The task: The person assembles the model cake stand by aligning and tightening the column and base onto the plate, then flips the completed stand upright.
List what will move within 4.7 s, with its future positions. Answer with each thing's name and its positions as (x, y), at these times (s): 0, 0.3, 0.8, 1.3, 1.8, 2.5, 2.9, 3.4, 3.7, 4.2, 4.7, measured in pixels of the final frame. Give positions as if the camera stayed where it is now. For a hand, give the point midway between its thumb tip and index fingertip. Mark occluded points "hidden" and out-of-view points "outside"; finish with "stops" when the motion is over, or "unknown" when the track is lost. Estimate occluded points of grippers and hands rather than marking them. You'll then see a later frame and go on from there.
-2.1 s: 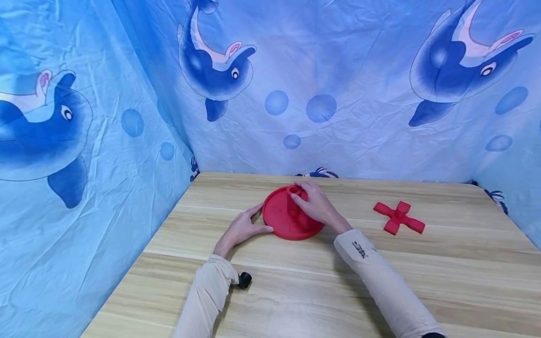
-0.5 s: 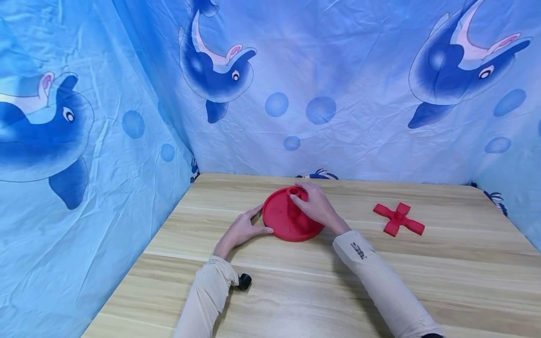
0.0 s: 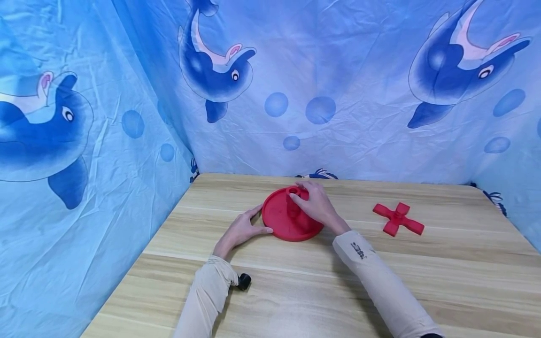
right hand: (288, 191) (288, 192) (287, 192) (287, 192) (287, 193) (295, 195) (318, 200) (343, 203) (361, 205) (388, 208) (410, 216)

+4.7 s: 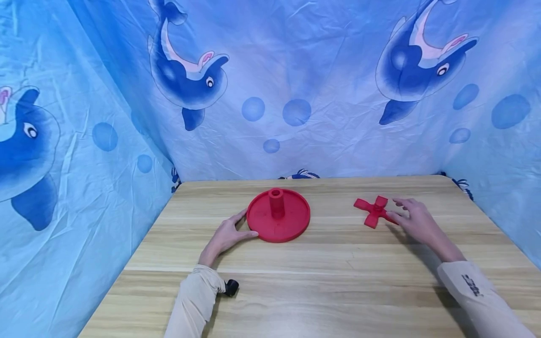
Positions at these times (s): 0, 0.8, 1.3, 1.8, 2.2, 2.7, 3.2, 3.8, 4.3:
red cross-shaped base: (376, 210) (376, 210) (376, 211) (375, 210) (372, 209) (368, 203) (358, 198) (342, 196) (331, 195)
right hand: (387, 208) (394, 219) (394, 220) (393, 219) (392, 215) (386, 210) (377, 204) (359, 201) (348, 199)

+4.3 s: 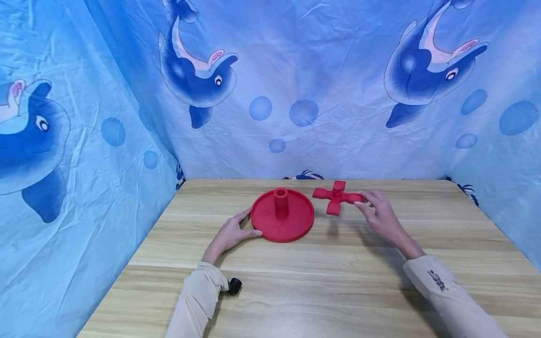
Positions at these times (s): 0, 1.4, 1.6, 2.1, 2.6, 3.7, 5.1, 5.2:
red cross-shaped base: (336, 196) (308, 205) (303, 205) (295, 204) (288, 201) (281, 194) (281, 188) (281, 189)
right hand: (353, 201) (323, 206) (318, 205) (309, 203) (304, 200) (295, 191) (290, 199) (290, 199)

